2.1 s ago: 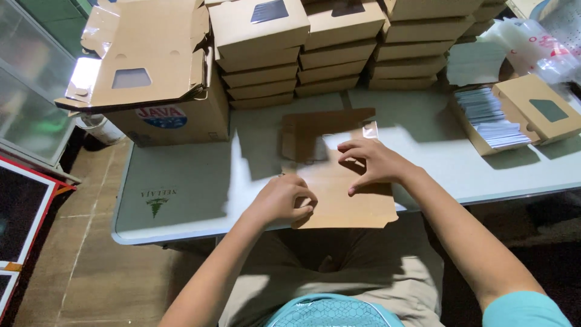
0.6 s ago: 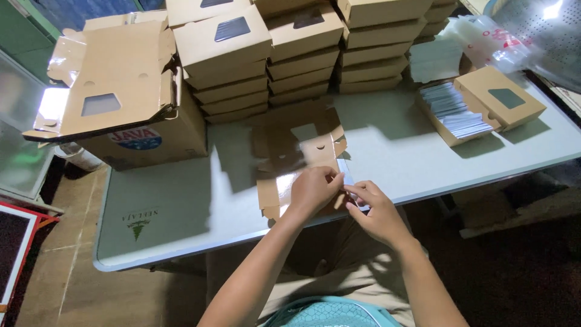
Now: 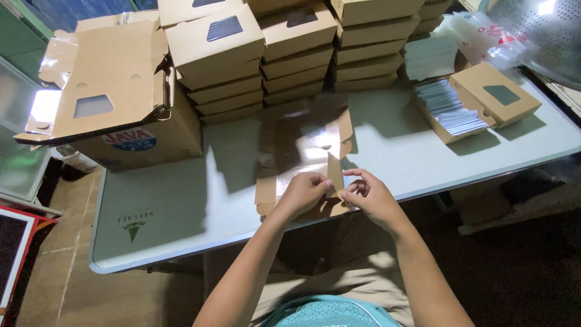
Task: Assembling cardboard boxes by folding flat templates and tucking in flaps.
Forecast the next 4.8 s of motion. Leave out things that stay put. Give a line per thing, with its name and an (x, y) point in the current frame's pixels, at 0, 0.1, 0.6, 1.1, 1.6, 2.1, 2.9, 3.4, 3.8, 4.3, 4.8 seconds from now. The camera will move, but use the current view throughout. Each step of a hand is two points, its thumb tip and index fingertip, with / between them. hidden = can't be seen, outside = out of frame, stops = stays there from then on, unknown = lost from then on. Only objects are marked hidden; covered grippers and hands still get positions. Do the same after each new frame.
brown cardboard box template with window: (303, 161) (302, 157) (299, 152) (286, 151) (270, 168) (270, 165) (268, 182) (267, 180) (268, 183) (266, 178) (268, 178)
left hand: (331, 184)/(331, 188) (331, 186)/(331, 189) (333, 195)/(329, 198) (332, 181)/(330, 193) (338, 180)/(323, 165) (315, 175)/(313, 173) (316, 177)/(317, 178) (310, 175)/(322, 164) (316, 174)/(321, 163) (313, 170)/(316, 168) (319, 176)/(324, 170)
right hand: (341, 196)/(341, 175) (339, 196)/(342, 174) (338, 191)/(344, 172) (337, 184)/(341, 180) (332, 195)/(333, 183) (331, 192)/(331, 181) (331, 184)/(338, 176) (319, 191)/(338, 177) (333, 190)/(335, 171) (336, 181)/(332, 167) (330, 172)/(331, 175)

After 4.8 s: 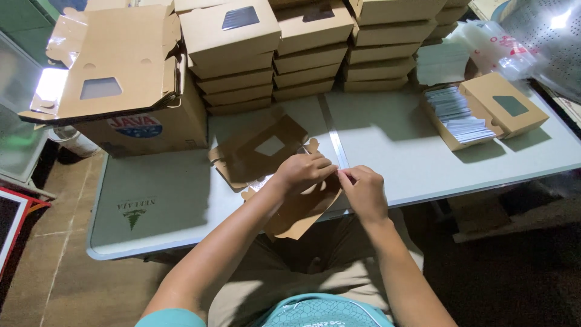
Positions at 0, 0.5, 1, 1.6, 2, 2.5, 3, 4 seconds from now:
brown cardboard box template with window: (274, 174) (289, 175) (288, 176) (281, 170) (270, 171) (269, 169) (265, 166) (262, 165)
left hand: (326, 176)/(331, 170) (292, 174)/(308, 166) (262, 247)/(266, 242) (284, 197)/(285, 194) (296, 197)/(295, 203) (298, 199)/(296, 203) (295, 195)/(294, 193) (295, 204)/(295, 181)
right hand: (337, 172)/(339, 175) (349, 172)/(348, 167) (295, 248)/(301, 232) (303, 220)/(305, 219) (303, 205)/(311, 209) (302, 206)/(309, 210) (306, 204)/(313, 200) (303, 205)/(298, 197)

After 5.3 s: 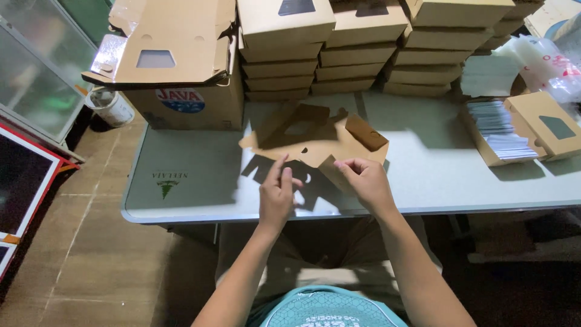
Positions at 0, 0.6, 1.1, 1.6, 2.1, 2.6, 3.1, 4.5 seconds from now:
brown cardboard box template with window: (318, 145) (318, 141) (317, 137) (358, 141) (358, 154) (360, 156) (357, 158) (352, 156)
left hand: (289, 170)/(288, 156) (328, 177)/(329, 162) (324, 178)/(327, 166) (330, 178)/(332, 169) (331, 175)/(328, 158) (333, 173)/(330, 156) (320, 175)/(323, 164) (313, 178)/(311, 152)
right hand: (337, 164)/(335, 169) (331, 172)/(328, 176) (331, 171)/(326, 178) (326, 153)/(326, 172) (324, 161)/(325, 172) (344, 182)/(344, 184) (324, 175)/(324, 170) (318, 175)/(315, 179)

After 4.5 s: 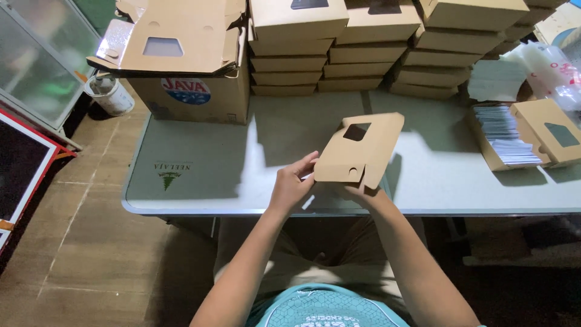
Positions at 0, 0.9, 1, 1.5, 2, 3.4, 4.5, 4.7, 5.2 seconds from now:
brown cardboard box template with window: (358, 154) (337, 152) (340, 159) (336, 148) (329, 149) (318, 152) (305, 168) (304, 168) (317, 155)
left hand: (317, 175)/(316, 149) (303, 166)/(307, 168) (302, 166)/(303, 165) (291, 141)/(253, 96) (362, 186)/(356, 179) (355, 176)/(351, 178) (351, 176)/(341, 168) (353, 180)/(341, 168) (355, 176)/(337, 155)
right hand: (323, 173)/(319, 176) (344, 156)/(348, 153) (384, 147)/(388, 144) (383, 155)/(379, 157) (376, 157)/(373, 162) (355, 170)/(359, 161) (356, 173)/(355, 164) (352, 181)/(353, 165) (349, 180)/(356, 171)

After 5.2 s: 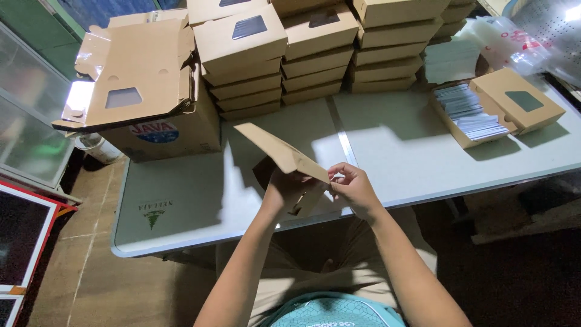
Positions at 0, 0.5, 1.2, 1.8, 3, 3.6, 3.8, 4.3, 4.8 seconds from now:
brown cardboard box template with window: (286, 168) (286, 167) (284, 170) (285, 171) (279, 164) (279, 162) (281, 161) (279, 161) (274, 167)
left hand: (324, 181)/(307, 164) (318, 186)/(309, 182) (305, 198)/(306, 202) (305, 200)/(306, 207) (316, 177)/(314, 182) (325, 167)/(322, 175) (325, 166)/(324, 174) (321, 170)/(320, 172) (315, 171)/(315, 176)
right hand: (321, 186)/(326, 176) (320, 192)/(325, 171) (329, 182)/(324, 172) (325, 203)/(319, 191) (328, 175)/(323, 167) (332, 163)/(329, 159) (330, 166)/(328, 161) (326, 168)/(325, 166) (324, 167)/(322, 164)

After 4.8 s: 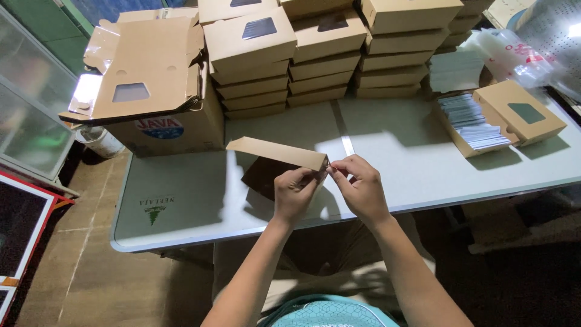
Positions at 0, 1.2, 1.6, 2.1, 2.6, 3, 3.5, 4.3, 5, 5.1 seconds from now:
brown cardboard box template with window: (280, 167) (286, 161) (285, 161) (284, 159) (287, 169) (285, 168) (296, 168) (329, 160) (336, 156) (336, 156)
left hand: (321, 173)/(321, 178) (324, 166)/(326, 159) (327, 162)/(326, 169) (323, 162)/(324, 176) (306, 173)/(311, 167) (233, 170)/(225, 158) (247, 176)/(253, 156) (291, 172)/(291, 165) (297, 175)/(299, 174) (301, 178)/(301, 174)
right hand: (330, 170)/(327, 167) (326, 184)/(325, 159) (320, 187)/(315, 169) (311, 196)/(317, 165) (315, 192)/(340, 157) (321, 189)/(337, 163) (336, 182)/(344, 157) (315, 179)/(314, 183) (312, 175)/(310, 181) (312, 175)/(310, 182)

